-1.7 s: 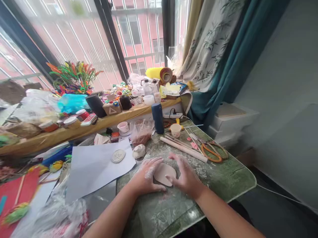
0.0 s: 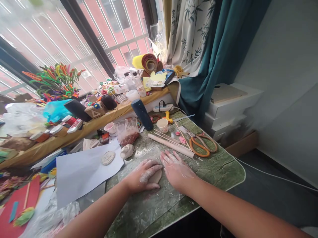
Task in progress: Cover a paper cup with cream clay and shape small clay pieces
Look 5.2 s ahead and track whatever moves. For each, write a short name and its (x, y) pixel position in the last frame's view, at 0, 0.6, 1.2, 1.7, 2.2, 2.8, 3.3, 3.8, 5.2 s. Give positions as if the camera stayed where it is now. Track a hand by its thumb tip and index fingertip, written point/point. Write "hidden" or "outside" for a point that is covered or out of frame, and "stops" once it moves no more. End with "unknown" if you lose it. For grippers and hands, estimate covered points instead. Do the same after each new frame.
flat cream clay slab: (153, 175) (152, 173) (152, 173) (151, 171) (152, 173) (152, 172) (152, 173) (152, 172) (146, 151)
left hand: (160, 191)/(164, 168) (161, 172)/(152, 158) (162, 171)/(151, 156) (157, 168)/(146, 156) (161, 170)/(153, 158) (161, 172)/(155, 160) (162, 170)/(155, 158) (162, 171)/(157, 159) (154, 150)/(148, 140)
right hand: (165, 169)/(160, 157) (167, 168)/(163, 155) (165, 168)/(161, 157) (167, 168)/(161, 158) (167, 169)/(162, 159) (167, 169)/(162, 160) (167, 200)/(163, 185) stops

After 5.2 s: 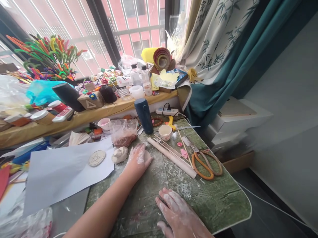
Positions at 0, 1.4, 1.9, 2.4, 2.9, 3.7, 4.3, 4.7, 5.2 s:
flat cream clay slab: (142, 157) (141, 148) (141, 148) (132, 160) (145, 181) (149, 175) (147, 174) (113, 184) (123, 191)
left hand: (150, 157)/(146, 145) (138, 157)/(146, 140) (139, 146)/(143, 143) (128, 157)/(131, 153) (129, 174)/(128, 167) (127, 173)/(131, 165) (126, 172)/(131, 164) (107, 165)/(117, 165) (106, 165)/(119, 166)
right hand: (159, 224)/(155, 201) (157, 219)/(157, 198) (163, 216)/(157, 199) (166, 218)/(156, 197) (147, 172)/(141, 168) (158, 165)/(148, 162) (158, 162)/(144, 162) (109, 209)/(109, 175) (122, 191)/(126, 167)

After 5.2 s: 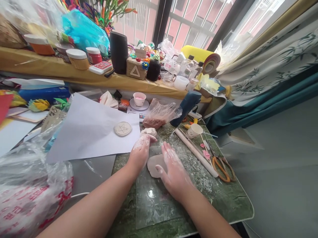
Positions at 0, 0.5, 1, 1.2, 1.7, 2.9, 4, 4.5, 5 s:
flat cream clay slab: (158, 166) (155, 167) (157, 166) (157, 166) hidden (165, 165) (163, 164) (164, 165) (165, 163)
left hand: (148, 136)/(155, 142) (143, 132)/(152, 139) (146, 133)/(154, 140) (148, 135)/(155, 142) (179, 175)/(179, 152) (173, 159)/(177, 145) (171, 161)/(174, 145) (171, 162)/(174, 146) (172, 168)/(177, 144)
right hand: (157, 166)/(161, 145) (139, 174)/(152, 146) (150, 165)/(162, 141) (148, 168)/(160, 143) (190, 146)/(184, 137) (171, 172)/(173, 158) (172, 168)/(171, 154) (173, 171)/(169, 156) (173, 166)/(169, 154)

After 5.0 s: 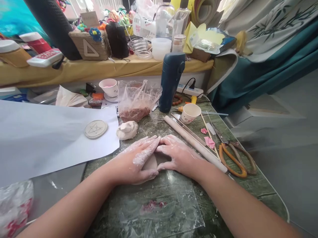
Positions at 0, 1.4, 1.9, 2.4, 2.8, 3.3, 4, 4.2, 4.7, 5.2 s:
flat cream clay slab: (146, 167) (135, 175) (134, 178) (141, 184) (165, 199) (205, 192) (214, 205) (209, 205) (144, 161) (149, 160)
left hand: (155, 174)/(160, 141) (110, 141)/(127, 144) (116, 144)/(131, 146) (131, 149)/(137, 149) (132, 149)/(138, 149) (133, 147)/(138, 147) (133, 148)/(138, 149) (133, 151)/(139, 150) (141, 167)/(143, 162) (131, 161)/(136, 144)
right hand: (157, 170)/(152, 154) (130, 199)/(133, 153) (121, 195)/(122, 175) (133, 204)/(128, 184) (159, 220)/(148, 198) (196, 204)/(191, 175) (216, 208)/(207, 189) (210, 206)/(208, 193) (139, 173)/(143, 156) (149, 166)/(147, 160)

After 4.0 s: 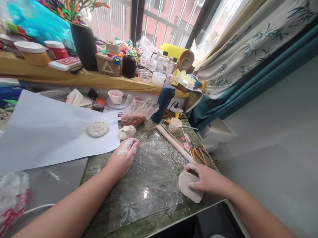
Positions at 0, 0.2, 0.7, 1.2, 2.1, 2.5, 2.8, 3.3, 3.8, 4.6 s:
flat cream clay slab: (191, 186) (187, 182) (146, 153) (148, 154) (144, 153) (144, 151) (144, 152) (143, 151) (142, 150) (144, 154)
left hand: (138, 143)/(140, 145) (139, 144)/(140, 146) (143, 157)/(144, 155) (140, 149)/(141, 140) (139, 153)/(141, 150) (139, 150)/(139, 148) (139, 151)/(139, 148) (139, 154)/(139, 148) (137, 151)/(138, 146) (138, 155)/(140, 150)
right hand: (192, 187)/(186, 177) (188, 181)/(187, 174) (145, 158)/(145, 149) (148, 158)/(146, 154) (149, 159)/(146, 158) (147, 160)/(146, 153) (148, 160)/(146, 155) (149, 159)/(146, 153) (150, 158)/(147, 153) (146, 162)/(148, 156)

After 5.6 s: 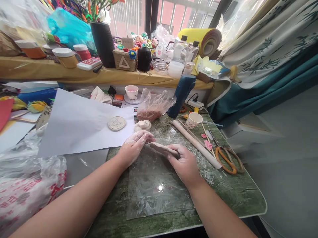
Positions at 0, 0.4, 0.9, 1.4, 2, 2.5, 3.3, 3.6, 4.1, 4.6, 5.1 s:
flat cream clay slab: (164, 150) (163, 151) (163, 147) (163, 148) (158, 146) (157, 147) (161, 148) (160, 150) (161, 149) (161, 148) (162, 151)
left hand: (150, 134)/(153, 138) (158, 151)/(160, 143) (157, 149)/(157, 145) (157, 149)/(156, 146) (156, 148)/(157, 143) (157, 149)/(156, 144) (155, 147)/(156, 143) (155, 150)/(157, 145) (156, 149)/(157, 143) (155, 150)/(157, 146) (158, 151)/(160, 146)
right hand: (168, 153)/(166, 150) (166, 154)/(165, 150) (162, 157)/(161, 148) (164, 154)/(163, 150) (164, 154)/(163, 146) (166, 153)/(163, 150) (165, 154)/(163, 152) (165, 154)/(163, 152) (166, 154)/(164, 151) (165, 154)/(164, 149) (162, 155)/(162, 153)

